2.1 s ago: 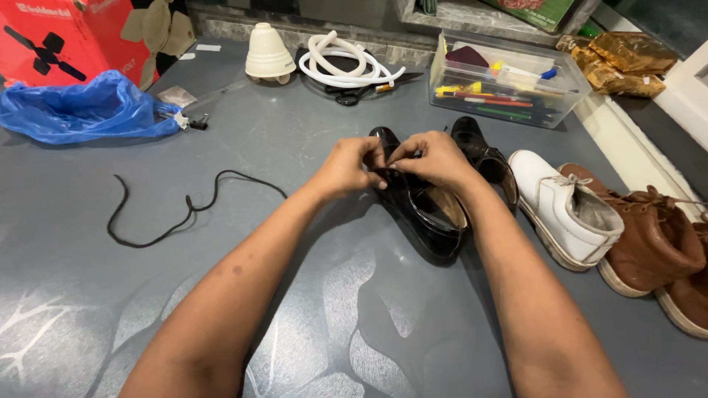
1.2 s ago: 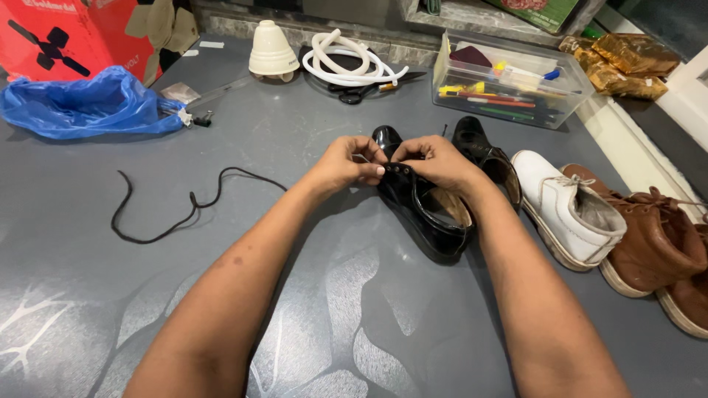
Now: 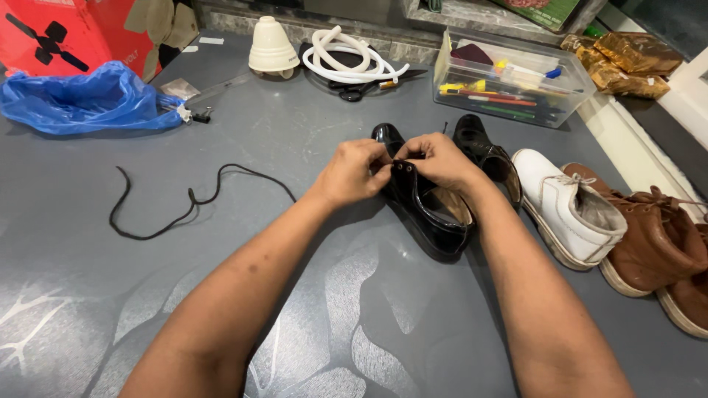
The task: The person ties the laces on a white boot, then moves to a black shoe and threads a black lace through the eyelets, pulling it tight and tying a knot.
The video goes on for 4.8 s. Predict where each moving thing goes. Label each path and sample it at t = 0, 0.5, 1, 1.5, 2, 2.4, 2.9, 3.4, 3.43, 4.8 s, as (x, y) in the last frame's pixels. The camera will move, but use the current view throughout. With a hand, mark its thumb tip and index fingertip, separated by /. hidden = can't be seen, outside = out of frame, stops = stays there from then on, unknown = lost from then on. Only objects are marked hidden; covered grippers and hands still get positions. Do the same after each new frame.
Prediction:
glossy black dress shoe: (423, 199) (423, 199) (424, 199) (421, 198) (423, 197) (419, 196) (419, 196) (419, 196) (419, 196) (400, 199)
black shoelace: (393, 163) (398, 159) (393, 164) (376, 156) (387, 157) (365, 167) (408, 162) (426, 157) (427, 156) (397, 162)
left hand: (386, 170)/(384, 162) (391, 170)/(387, 160) (389, 178)/(380, 161) (351, 148)/(340, 138) (373, 151)/(373, 141) (300, 156)/(298, 148) (376, 172)/(369, 161) (347, 160)/(339, 165) (354, 155)/(347, 161) (282, 28)/(317, 32)
right hand: (401, 167)/(397, 166) (399, 167)/(396, 164) (400, 168)/(397, 165) (400, 167)/(396, 164) (414, 156)/(406, 150) (447, 161)/(422, 140) (444, 164)/(429, 148) (488, 105)/(486, 105) (486, 104)/(483, 104) (447, 139)/(442, 128)

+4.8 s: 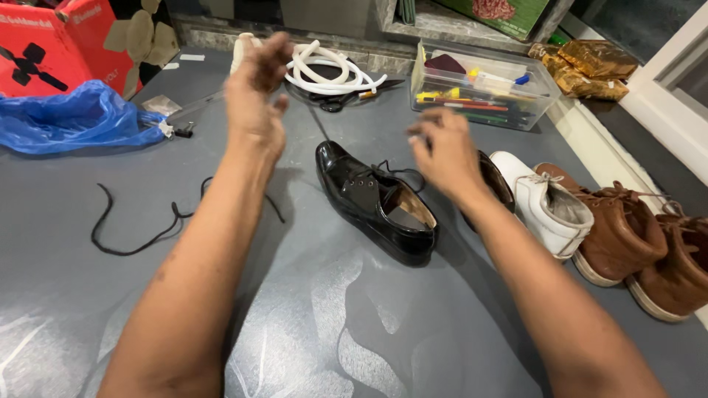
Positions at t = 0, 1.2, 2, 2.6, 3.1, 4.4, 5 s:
glossy black dress shoe: (375, 205) (365, 210) (363, 213) (363, 213) (359, 212) (371, 211) (370, 209)
black shoelace: (371, 169) (375, 154) (381, 155) (380, 156) (381, 160) (382, 175) (384, 162)
left hand: (250, 45)/(285, 47) (368, 154)/(362, 150) (372, 162)/(364, 158) (372, 163)/(366, 159) (372, 165)/(366, 159) (366, 167)/(360, 163) (385, 147)/(388, 139)
right hand: (418, 144)/(413, 134) (389, 150)/(390, 165) (393, 149)/(384, 162) (381, 162)/(379, 161) (388, 158)/(386, 160) (399, 174)/(392, 162) (388, 146)/(372, 124)

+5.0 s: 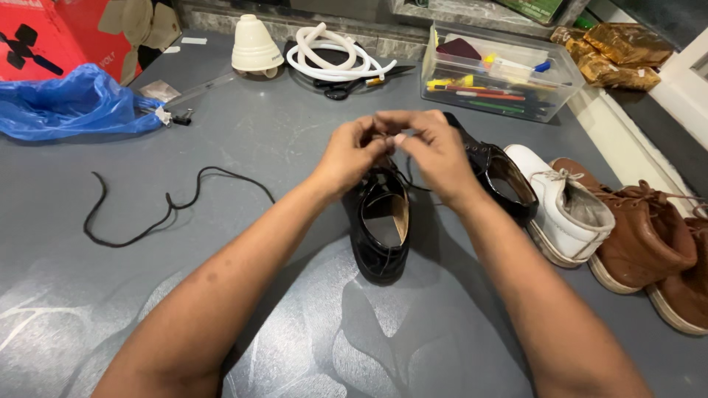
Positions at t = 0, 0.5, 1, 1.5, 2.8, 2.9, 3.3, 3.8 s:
glossy black dress shoe: (377, 207) (368, 192) (391, 183) (387, 190) (390, 189) (389, 189) stops
black shoelace: (394, 157) (345, 130) (346, 151) (411, 153) (397, 176) (395, 176) stops
left hand: (395, 141)/(398, 133) (294, 90)/(305, 95) (286, 66)/(303, 66) (405, 158)/(403, 152) (390, 179)/(390, 171) (390, 180)/(391, 172) (386, 178)/(391, 171) (384, 173)/(384, 168)
right hand: (399, 140)/(383, 116) (357, 236)/(383, 212) (442, 178)/(431, 165) (411, 191)/(409, 163) (407, 191)/(409, 172) (405, 187)/(408, 172) (402, 185)/(408, 172) (401, 179)/(414, 166)

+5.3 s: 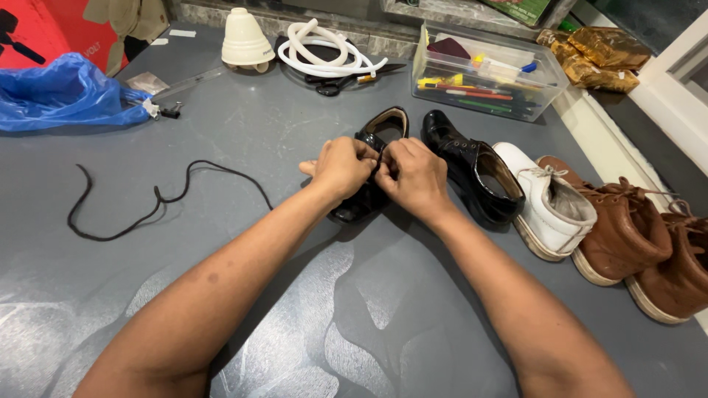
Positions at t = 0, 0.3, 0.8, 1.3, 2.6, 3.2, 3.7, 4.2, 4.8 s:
black shoelace: (378, 161) (382, 162) (393, 160) (385, 167) (386, 158) (377, 165) (377, 167) (380, 161) (380, 158)
left hand: (372, 162)/(375, 159) (375, 163)/(376, 159) (372, 152)/(360, 136) (369, 142)/(351, 141) (377, 152)/(374, 147) (369, 164)/(370, 155) (371, 163)/(371, 155) (373, 158)/(370, 157) (374, 156)/(370, 155)
right hand: (382, 164)/(390, 160) (388, 162)/(395, 158) (414, 150)/(418, 153) (411, 150)/(404, 145) (394, 166)/(391, 143) (384, 167)/(389, 152) (382, 170)/(389, 156) (386, 162)/(387, 157) (387, 159)/(392, 155)

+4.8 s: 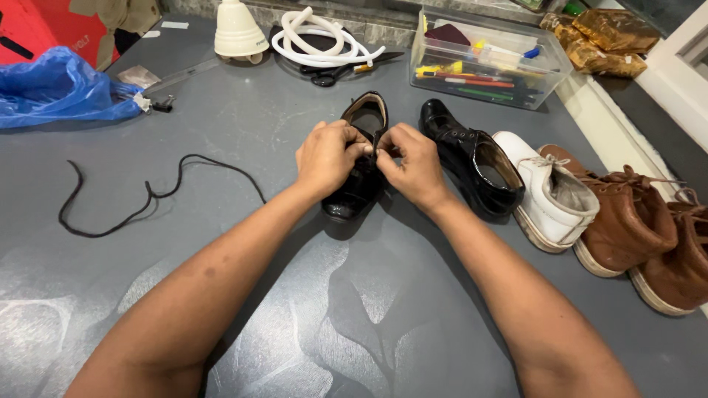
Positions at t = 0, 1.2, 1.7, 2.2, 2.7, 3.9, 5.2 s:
left hand: (368, 148)/(364, 147) (365, 155)/(363, 146) (365, 149)/(362, 146) (367, 150)/(363, 146) (363, 158)/(367, 141) (367, 152)/(363, 145) (352, 138)/(359, 132)
right hand: (381, 151)/(386, 147) (377, 158)/(381, 149) (378, 155)/(382, 149) (377, 154)/(382, 151) (382, 154)/(390, 152) (380, 152)/(380, 146) (401, 146)/(397, 129)

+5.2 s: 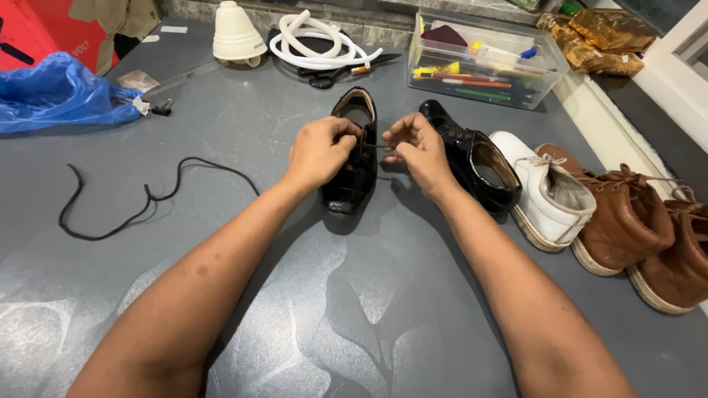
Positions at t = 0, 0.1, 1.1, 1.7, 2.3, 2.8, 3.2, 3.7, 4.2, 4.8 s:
black shoelace: (376, 146) (369, 145) (388, 131) (366, 148) (360, 147) (351, 140) (346, 141) (333, 120) (313, 128) (368, 141)
left hand: (351, 139)/(357, 132) (349, 137)/(358, 132) (329, 120)/(341, 107) (340, 141)/(338, 132) (318, 116)/(318, 115) (281, 114)/(283, 111) (288, 120)/(288, 117) (300, 73)/(317, 90) (193, 55)/(218, 51) (359, 135)/(360, 128)
right hand: (400, 146)/(395, 130) (385, 147)/(384, 139) (479, 72)/(486, 72) (393, 155)/(391, 140) (393, 154)/(399, 148) (401, 163)/(408, 160) (398, 171)/(405, 166) (386, 149)/(382, 124) (380, 151)/(379, 134) (380, 150)/(382, 127)

